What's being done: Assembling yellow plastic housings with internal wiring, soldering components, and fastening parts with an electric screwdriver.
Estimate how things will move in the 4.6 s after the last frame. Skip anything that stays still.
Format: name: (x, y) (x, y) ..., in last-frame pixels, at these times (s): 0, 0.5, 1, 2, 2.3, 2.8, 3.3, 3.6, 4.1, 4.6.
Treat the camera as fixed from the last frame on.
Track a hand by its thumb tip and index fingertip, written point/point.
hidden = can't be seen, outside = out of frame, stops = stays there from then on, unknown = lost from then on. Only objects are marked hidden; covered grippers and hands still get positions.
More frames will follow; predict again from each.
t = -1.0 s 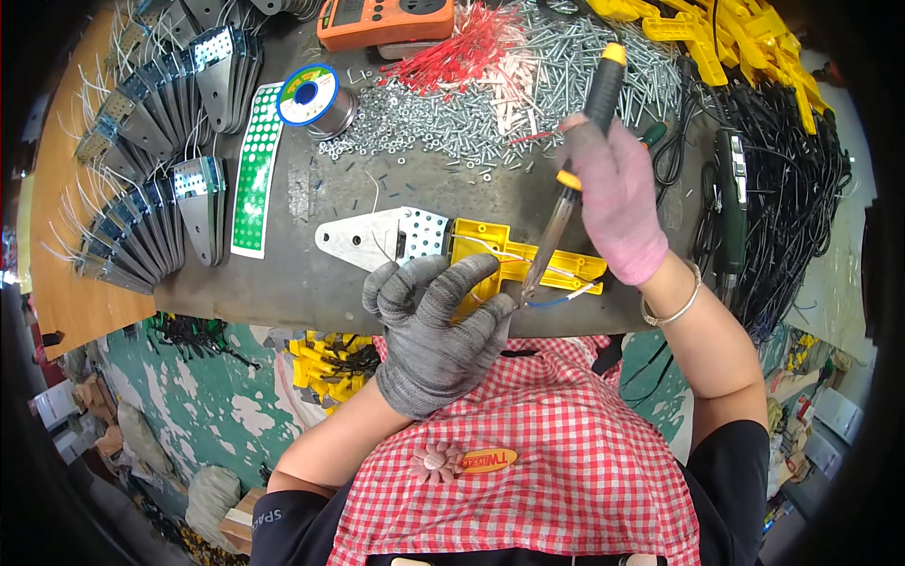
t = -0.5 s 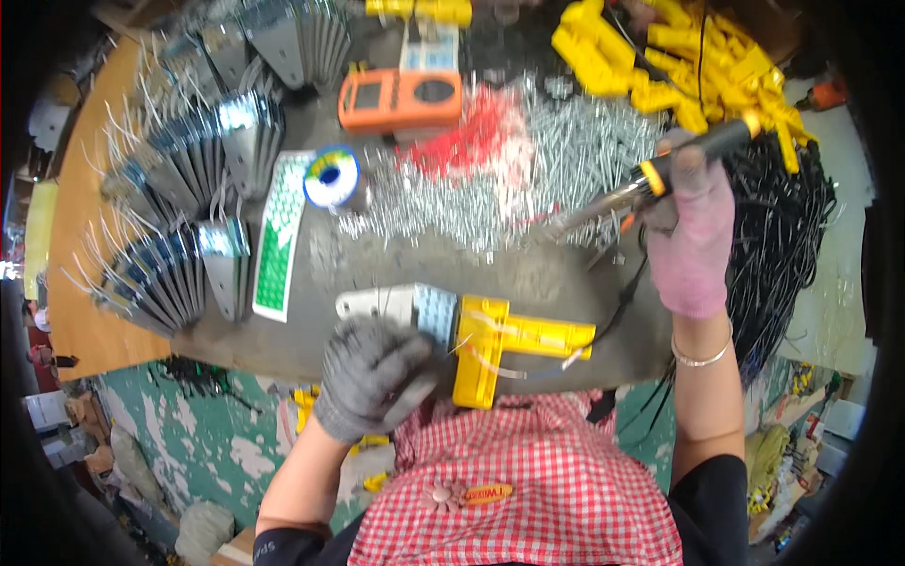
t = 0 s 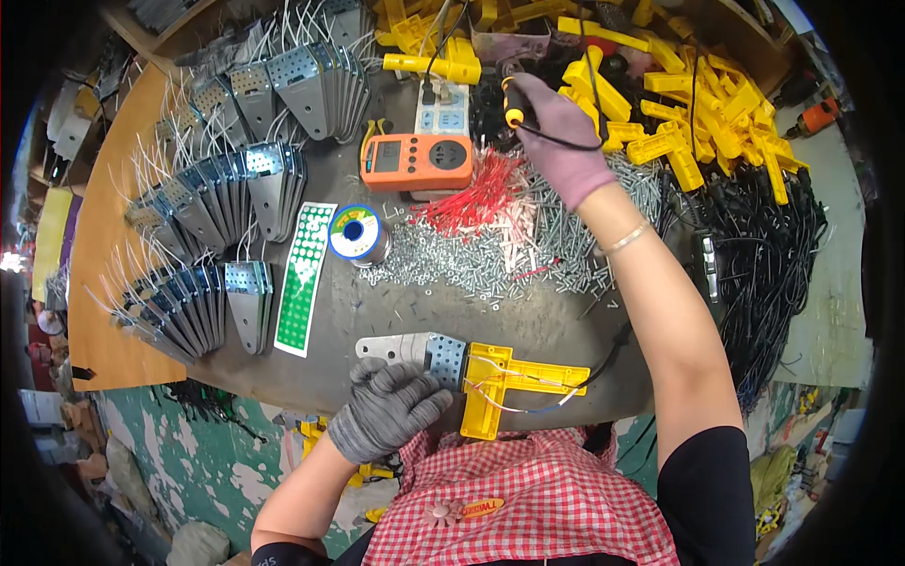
soldering iron with black and yellow handle: (512, 105) (509, 137) stops
left hand: (423, 408)/(444, 400) (505, 384)/(509, 366) (499, 380)/(502, 360) (492, 409)/(506, 392) (495, 409)/(505, 391) (494, 412)/(503, 392) (483, 417)/(503, 390) (484, 417)/(505, 395) (482, 415)/(500, 395) (479, 410)/(500, 392)
right hand: (514, 124)/(516, 87) (559, 393)/(566, 389) (530, 385)/(530, 373) (533, 405)/(539, 396) (534, 401)/(541, 392) (537, 405)/(535, 395) (510, 379)/(505, 373) (509, 381)/(508, 375) (508, 365)/(510, 365) (613, 300)/(609, 292)

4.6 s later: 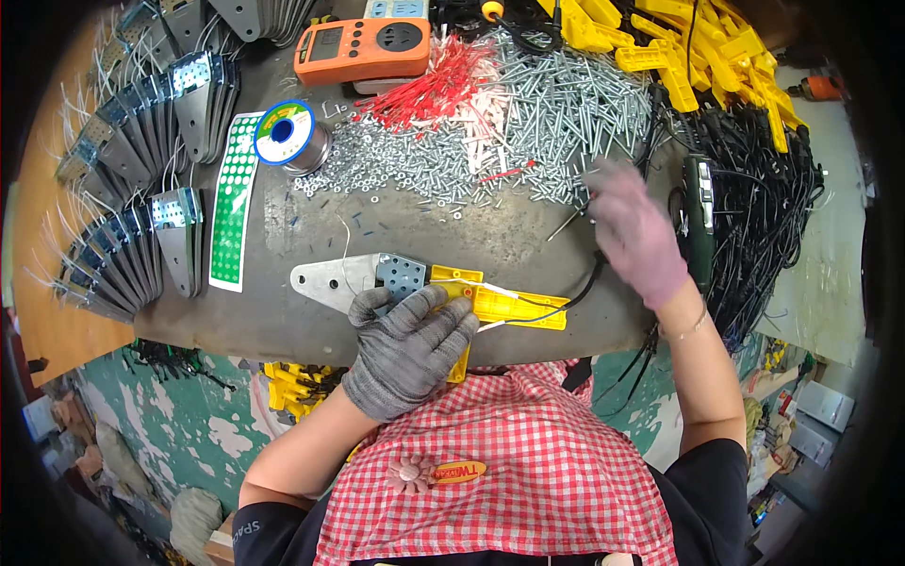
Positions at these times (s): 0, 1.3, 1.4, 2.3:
yellow wired housing with metal plate: (445, 290) (447, 283) (443, 310) (443, 310)
left hand: (445, 343)/(470, 323) (469, 362)/(470, 323) (441, 370)/(416, 286) (413, 333)/(406, 241)
right hand: (603, 220)/(600, 210) (521, 316)/(517, 297) (495, 320)/(474, 287) (533, 223)/(544, 213)

